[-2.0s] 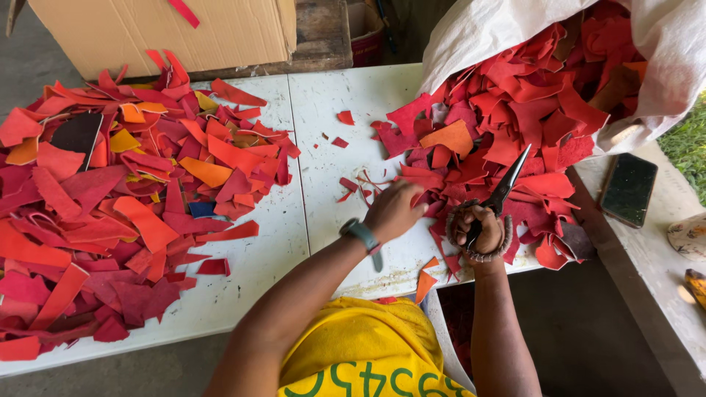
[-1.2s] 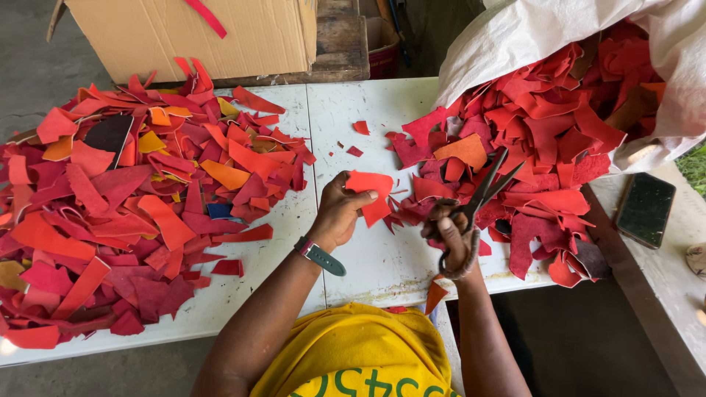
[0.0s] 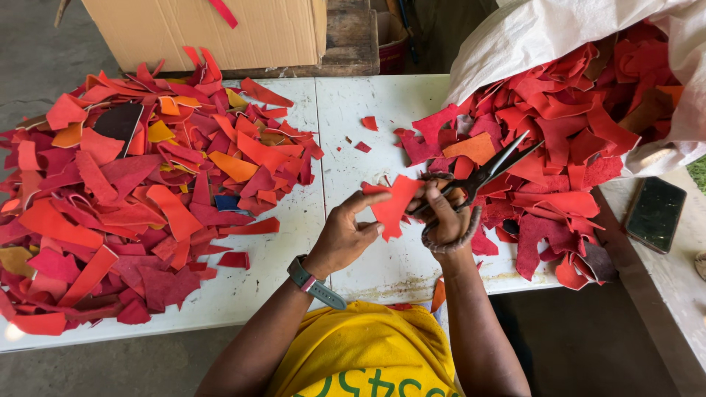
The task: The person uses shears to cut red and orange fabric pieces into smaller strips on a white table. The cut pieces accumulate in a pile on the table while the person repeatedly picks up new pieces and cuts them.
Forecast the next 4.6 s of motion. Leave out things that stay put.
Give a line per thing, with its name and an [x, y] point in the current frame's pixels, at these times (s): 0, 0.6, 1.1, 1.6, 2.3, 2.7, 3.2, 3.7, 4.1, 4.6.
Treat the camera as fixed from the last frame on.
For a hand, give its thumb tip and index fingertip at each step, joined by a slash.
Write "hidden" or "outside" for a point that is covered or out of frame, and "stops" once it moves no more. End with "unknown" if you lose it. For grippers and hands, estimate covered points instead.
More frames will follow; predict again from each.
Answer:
black metal shears: [471, 186] [441, 206] [416, 221] [391, 220] [392, 222] [423, 213] [538, 226] [542, 223] [540, 224] [549, 225]
jagged red-orange fabric piece: [394, 202] [385, 200] [371, 173] [374, 152] [376, 167] [349, 164] [236, 147] stops
long red-orange fabric piece: hidden hidden [444, 188] [444, 188] [444, 188] [444, 188] [444, 188] [444, 188] [454, 189] [460, 198]
left hand: [381, 227]/[390, 197] [372, 202]/[362, 169] [370, 193]/[371, 172] [381, 179]/[378, 150] [387, 191]/[381, 158] [358, 179]/[326, 136] [320, 203]/[286, 173] [444, 190]/[451, 175] [439, 187]/[439, 182] [429, 186]/[426, 176]
right hand: [433, 191]/[426, 192] [390, 228]/[394, 220] [401, 233]/[390, 234] [374, 238]/[374, 232] [376, 235]/[375, 248] [403, 226]/[401, 242] [523, 231]/[514, 244] stops

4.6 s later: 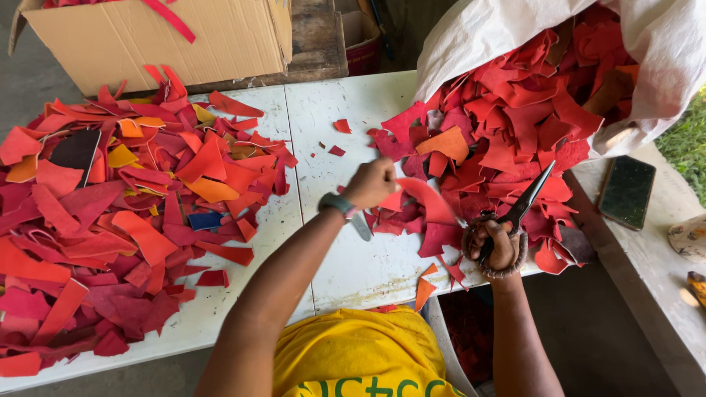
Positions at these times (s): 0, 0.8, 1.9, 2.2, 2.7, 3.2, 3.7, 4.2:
black metal shears: [515, 214] [416, 207] [359, 232] [357, 231] [363, 233] [361, 226] [412, 213] [420, 218]
long red-orange fabric piece: [421, 197] [345, 223] [312, 188] [316, 195] [333, 211] [335, 222] [212, 163] [178, 166]
left hand: [399, 185]/[394, 176] [356, 214]/[363, 200] [333, 194]/[331, 161] [336, 202]/[334, 169] [345, 219]/[342, 182] [348, 233]/[346, 196] [224, 175]/[194, 158] [396, 198]/[383, 190]
right hand: [492, 223]/[485, 233] [378, 238]/[383, 226] [345, 256]/[348, 260] [346, 255]/[347, 259] [347, 250]/[348, 256] [348, 248]/[350, 257] [392, 231]/[391, 246] [400, 228]/[398, 245]

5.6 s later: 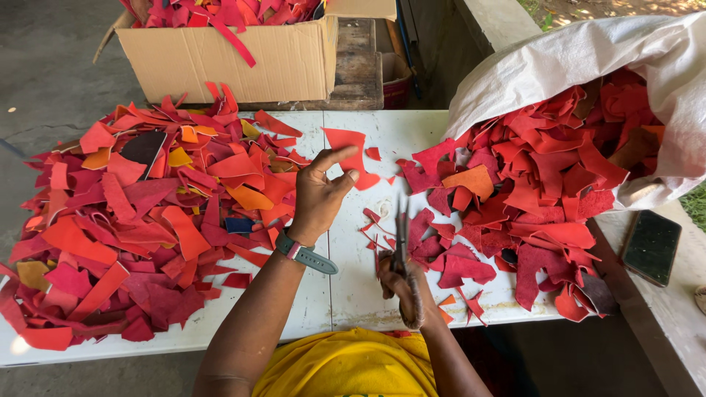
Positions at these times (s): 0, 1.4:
curved red-orange fabric piece: [349, 151] [390, 202]
left hand: [358, 173]/[357, 149] [396, 223]/[398, 197]

